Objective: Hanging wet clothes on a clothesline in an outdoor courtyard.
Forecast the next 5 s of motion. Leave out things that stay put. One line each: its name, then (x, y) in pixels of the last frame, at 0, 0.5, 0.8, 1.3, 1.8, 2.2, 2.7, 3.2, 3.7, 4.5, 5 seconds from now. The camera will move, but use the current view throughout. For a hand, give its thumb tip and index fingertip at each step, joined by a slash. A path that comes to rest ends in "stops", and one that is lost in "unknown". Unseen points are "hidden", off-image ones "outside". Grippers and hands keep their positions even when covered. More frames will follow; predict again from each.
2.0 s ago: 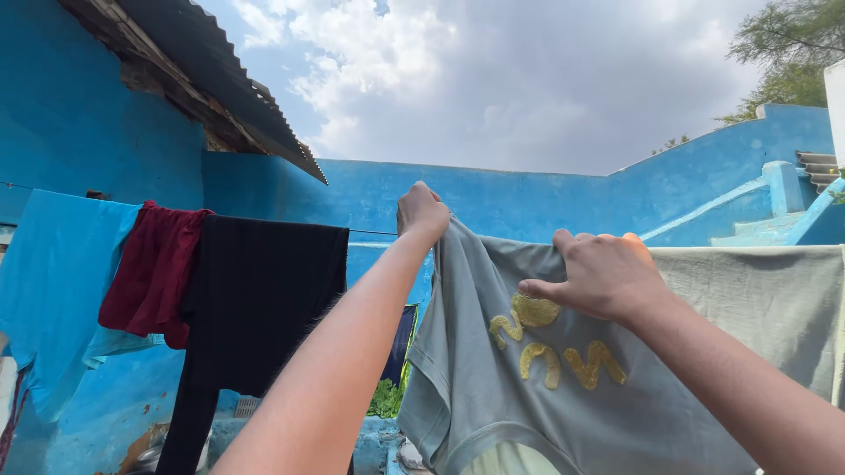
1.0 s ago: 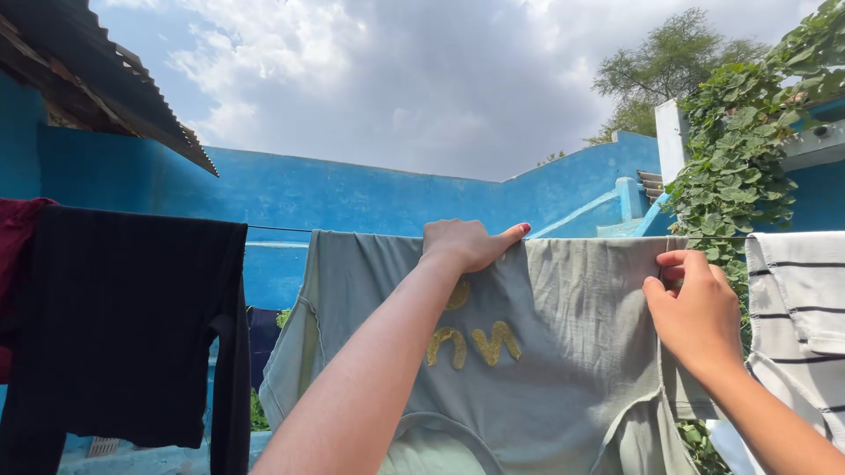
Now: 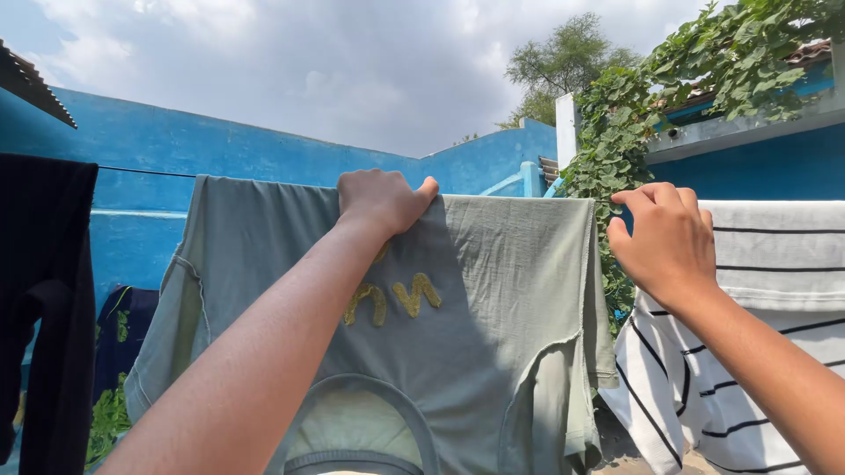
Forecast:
gray-green T-shirt with yellow lettering: (389, 323) (383, 300) (383, 300) (383, 300) (383, 300) hidden hidden hidden hidden hidden hidden
left hand: (433, 184)/(396, 211) (492, 192)/(449, 139) (600, 279)/(569, 201) (751, 336)/(687, 237) outside unknown
right hand: (619, 221)/(618, 204) (601, 256)/(615, 205) (619, 285)/(632, 230) (837, 353)/outside unknown

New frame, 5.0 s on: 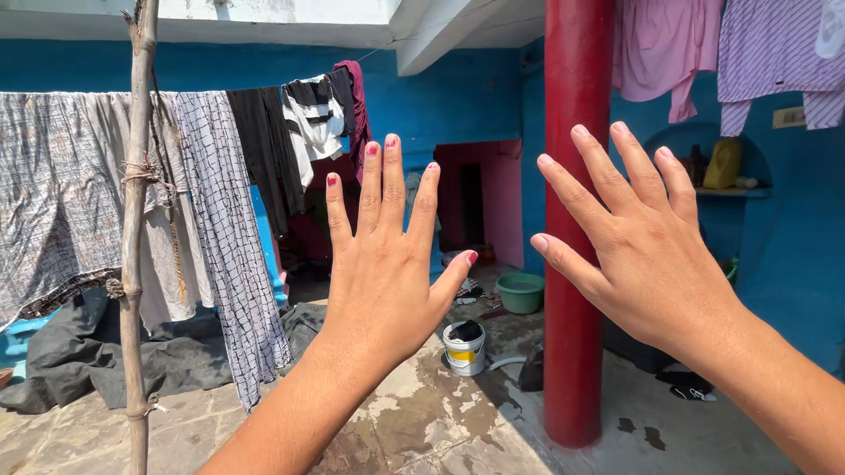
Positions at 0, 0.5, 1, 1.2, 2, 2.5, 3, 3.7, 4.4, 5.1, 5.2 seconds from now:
black and white sweatshirt: (314, 121) (314, 121) (314, 121) (314, 121) (314, 121) (314, 121) (314, 121) (297, 116) (295, 104) (280, 105) (278, 104)
left hand: (468, 255)/(425, 162) (400, 194)/(375, 134) (346, 170)/(328, 124) (327, 157)/(313, 114) (267, 152)/(257, 118) (280, 149)/(273, 121) (293, 130)/(288, 106) (288, 94)/(271, 67) (297, 90)/(289, 62) (284, 67)/(269, 49) (279, 64)/(263, 46)
right hand: (537, 247)/(545, 162) (432, 186)/(436, 135) (375, 163)/(376, 125) (361, 152)/(361, 118) (282, 153)/(281, 125) (287, 144)/(288, 122) (306, 128)/(307, 109) (289, 95)/(295, 75) (298, 85)/(302, 69) (295, 94)/(303, 74) (293, 94)/(303, 75)

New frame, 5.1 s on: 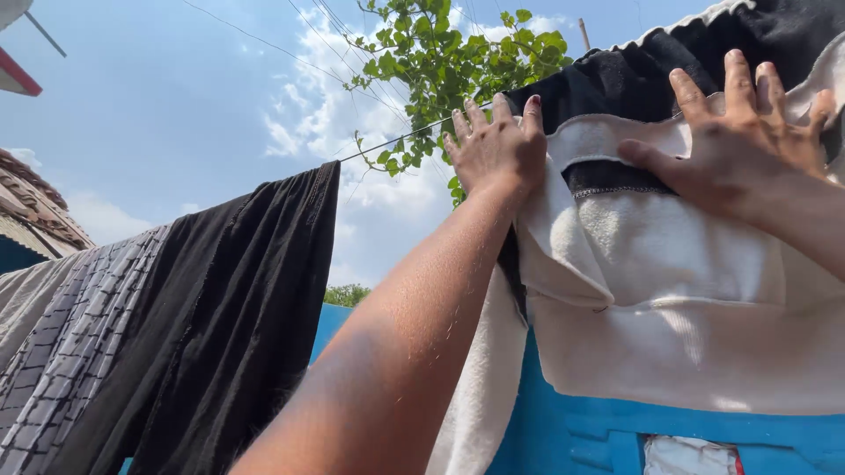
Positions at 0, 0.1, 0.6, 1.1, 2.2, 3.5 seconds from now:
black and white sweatshirt: (673, 227) (648, 226) (592, 233) (592, 233) (592, 233) hidden
black trousers: (218, 336) (218, 336) (266, 312) (279, 321) (422, 296) (370, 202)
white cloth with black checks: (73, 343) (73, 343) (73, 343) (73, 343) (73, 343) (123, 341)
left hand: (535, 97)/(495, 91) (506, 101)/(468, 92) (336, 177)/(320, 157) (321, 210)/(317, 187) (412, 162)/(391, 135) (177, 256)/(186, 233)
right hand: (630, 155)/(684, 72) (596, 157)/(639, 68) (385, 194)/(396, 139) (392, 229)/(373, 186) (493, 183)/(461, 144) (205, 243)/(223, 215)

